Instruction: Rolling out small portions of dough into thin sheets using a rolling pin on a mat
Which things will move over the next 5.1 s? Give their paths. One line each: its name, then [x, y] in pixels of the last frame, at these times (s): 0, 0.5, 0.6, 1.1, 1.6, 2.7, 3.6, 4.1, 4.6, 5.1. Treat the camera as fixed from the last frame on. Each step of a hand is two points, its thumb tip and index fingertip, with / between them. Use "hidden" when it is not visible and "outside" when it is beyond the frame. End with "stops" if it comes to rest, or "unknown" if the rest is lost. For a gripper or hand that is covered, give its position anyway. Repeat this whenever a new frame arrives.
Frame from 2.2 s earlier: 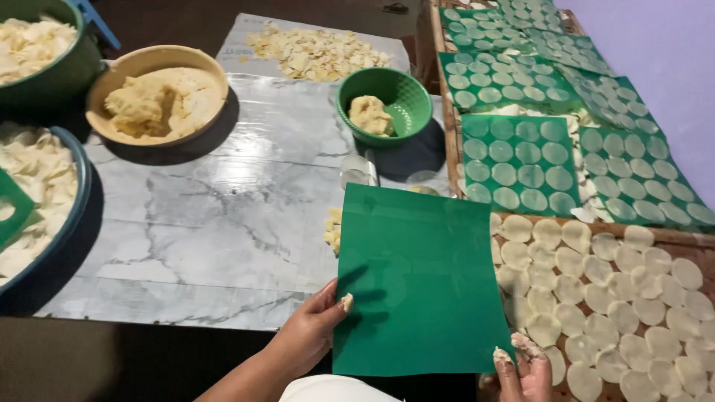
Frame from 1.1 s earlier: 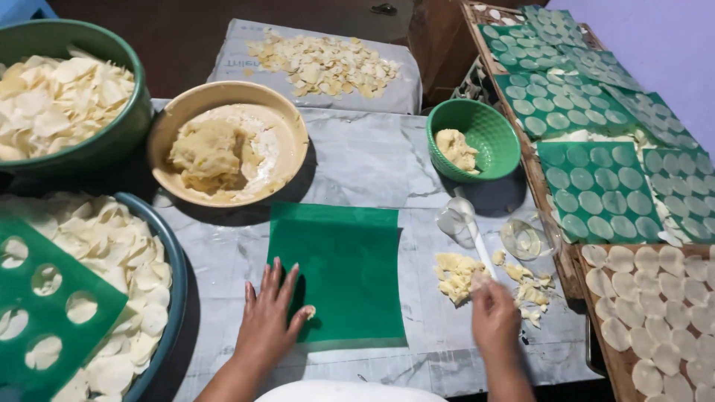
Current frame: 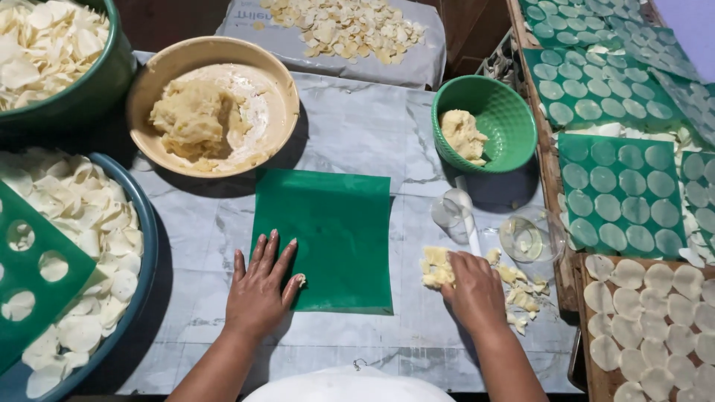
small lump of yellow dough: [439, 268] [405, 261] [363, 259] [361, 258] [352, 268] hidden [324, 253] stops
white pipe rolling pin: [474, 240] [474, 240] [474, 240] [474, 240] [474, 240] [481, 255] [349, 232] [338, 240] [335, 251] [343, 236]
left hand: [300, 278]/[294, 242] [300, 277]/[294, 244] [297, 280]/[291, 245] [298, 276]/[292, 242] [297, 279]/[293, 245] [374, 305]/[391, 268] [299, 228]/[290, 192] [314, 219]/[310, 187] [310, 226]/[307, 195] [316, 197]/[303, 168]
right hand: [447, 288]/[450, 255] [420, 263]/[421, 238] [373, 262]/[376, 238] [404, 260]/[403, 241] [374, 289]/[354, 254] [462, 300]/[473, 293] [396, 273]/[393, 250] [360, 253]/[349, 229] [371, 246]/[376, 244] [364, 222]/[370, 234]

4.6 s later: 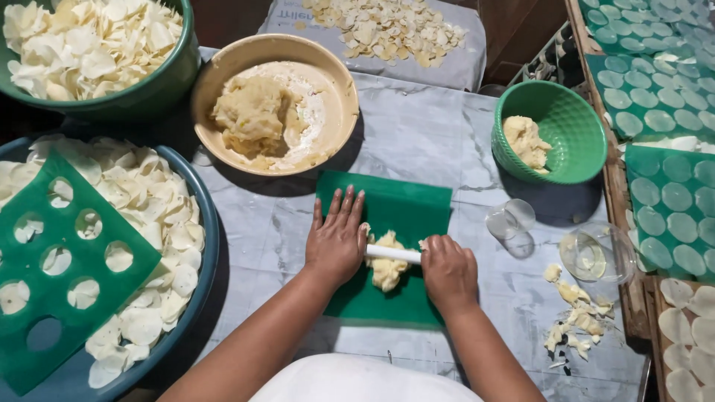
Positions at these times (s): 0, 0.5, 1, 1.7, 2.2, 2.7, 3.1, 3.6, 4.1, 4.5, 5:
small lump of yellow dough: [387, 261] [387, 261] [387, 261] [392, 262] [391, 233] [384, 235] [385, 238] [377, 229] [388, 250] [380, 224] [382, 225]
white pipe rolling pin: [395, 255] [402, 239] [402, 252] [405, 217] [445, 212] [398, 228] [441, 225] [473, 275] stops
left hand: [366, 227]/[362, 195] [373, 198]/[359, 167] [369, 219]/[362, 187] [390, 305]/[396, 265] [382, 241]/[385, 230] [367, 234]/[365, 219] [363, 258]/[344, 211] [362, 274]/[342, 230] [354, 270]/[341, 230] stops
right hand: [424, 249]/[429, 248] [416, 224]/[421, 236] [413, 234]/[419, 245] [435, 215]/[426, 242] [470, 228]/[450, 246] [413, 233]/[422, 245] [454, 245]/[460, 251] [366, 240]/[370, 206] [365, 289]/[374, 258] [349, 221]/[378, 183] [343, 205]/[363, 171]

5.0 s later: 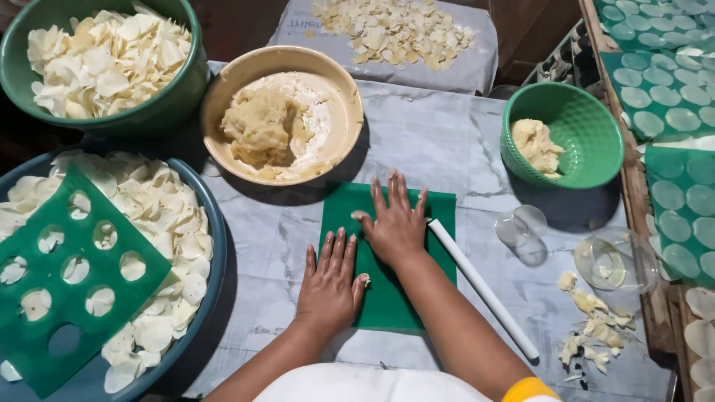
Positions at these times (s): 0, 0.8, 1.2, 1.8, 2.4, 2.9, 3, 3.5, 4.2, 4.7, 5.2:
small lump of yellow dough: [393, 235] [397, 240] [412, 282] [449, 270] stops
white pipe rolling pin: [483, 288] [483, 288] [483, 288] [483, 284] [444, 248] [441, 247] [438, 248] [442, 249] [439, 248] [442, 259] [442, 258]
left hand: [366, 277]/[353, 238] [366, 273]/[354, 237] [367, 273]/[356, 237] [365, 272]/[355, 237] [398, 221]/[389, 191] [388, 221]/[380, 188] [387, 220]/[375, 184] [409, 217]/[395, 182] [387, 216]/[385, 183] [388, 221]/[389, 184] [394, 220]/[388, 188]
right hand: [354, 212]/[375, 178] [356, 245]/[381, 198] [400, 294]/[406, 259] [468, 300]/[479, 263] [422, 239]/[430, 236] [418, 237]/[429, 232] [417, 234]/[427, 234] [432, 233]/[438, 231] [434, 227]/[447, 201] [436, 243]/[443, 252] [441, 244]/[447, 253]

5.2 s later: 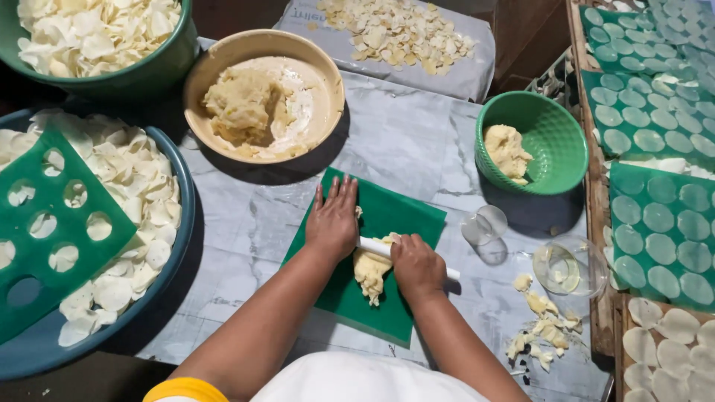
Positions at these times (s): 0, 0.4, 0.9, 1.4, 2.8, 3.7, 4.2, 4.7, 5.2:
left hand: [357, 213]/[355, 182] [366, 207]/[363, 174] [359, 210]/[359, 176] [357, 216]/[356, 181] [365, 207]/[354, 178] [370, 212]/[365, 179] [376, 203]/[372, 167] [370, 219]/[361, 175] [357, 240]/[355, 201]
right hand: [398, 241]/[404, 250] [399, 236]/[407, 247] [397, 235]/[409, 248] [394, 240]/[413, 217] [401, 256]/[407, 264] [402, 241]/[430, 216] [401, 252]/[426, 226] [397, 260]/[415, 231] [406, 276]/[406, 245]

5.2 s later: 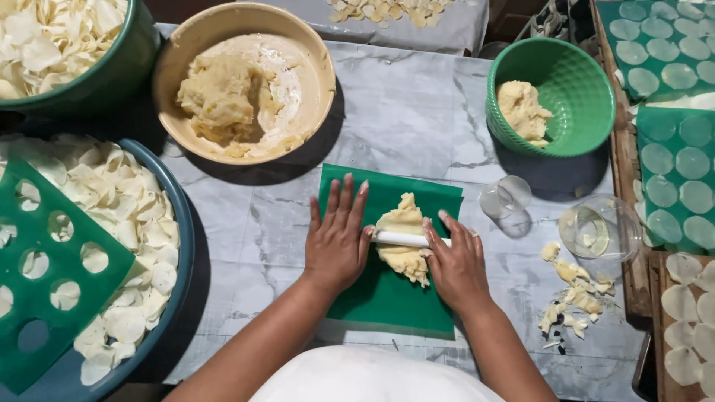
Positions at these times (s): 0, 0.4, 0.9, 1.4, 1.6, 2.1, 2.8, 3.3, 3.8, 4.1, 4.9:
plain green plastic mat: [384, 250] [384, 250] [384, 250] [384, 250] [384, 250] [384, 250] [384, 250] [384, 250] [371, 259] [374, 254] [374, 254]
small lump of yellow dough: [403, 240] [403, 240] [403, 240] [403, 240] [403, 240] [403, 240] [397, 235] [394, 221] stops
white pipe rolling pin: [407, 239] [402, 240] [405, 255] [407, 253] [410, 245] [401, 277] [438, 236] [456, 227] [395, 232] stops
left hand: [374, 227]/[365, 186] [372, 216]/[365, 178] [368, 222]/[363, 186] [372, 227]/[365, 188] [379, 215]/[372, 178] [374, 233]/[369, 195] [384, 281]/[390, 248] [381, 222]/[381, 219] [335, 262]/[322, 231] [371, 212]/[363, 179] [366, 214]/[361, 176]
right hand: [428, 253]/[424, 222] [418, 246]/[432, 208] [425, 264]/[431, 228] [417, 264]/[432, 247] [423, 254]/[439, 244] [422, 277]/[432, 280] [417, 283]/[409, 275] [431, 266]/[442, 258] [424, 255]/[418, 232] [423, 245]/[416, 224] [432, 227]/[441, 226]

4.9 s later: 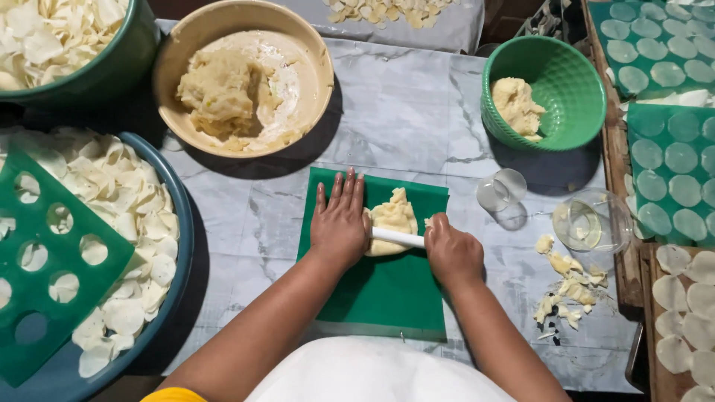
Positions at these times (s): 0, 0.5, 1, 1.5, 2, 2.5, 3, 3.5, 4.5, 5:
white pipe rolling pin: [397, 238] [404, 222] [402, 232] [401, 228] [393, 237] [383, 224] [393, 219] [403, 233] [407, 240] [406, 243]
left hand: [366, 216]/[361, 178] [374, 189]/[368, 152] [372, 201]/[372, 155] [372, 198]/[365, 162] [363, 201]/[359, 164] [378, 274]/[361, 226] [382, 273]/[357, 227] [375, 206]/[377, 182] [375, 212]/[365, 178] [377, 207]/[363, 170]
right hand: [431, 229]/[439, 228] [433, 216]/[442, 217] [428, 231]/[434, 223] [427, 221]/[437, 223] [417, 222]/[437, 196] [416, 252]/[416, 234] [427, 242]/[416, 221] [433, 248]/[416, 229] [430, 257]/[424, 237] [417, 239]/[437, 204]

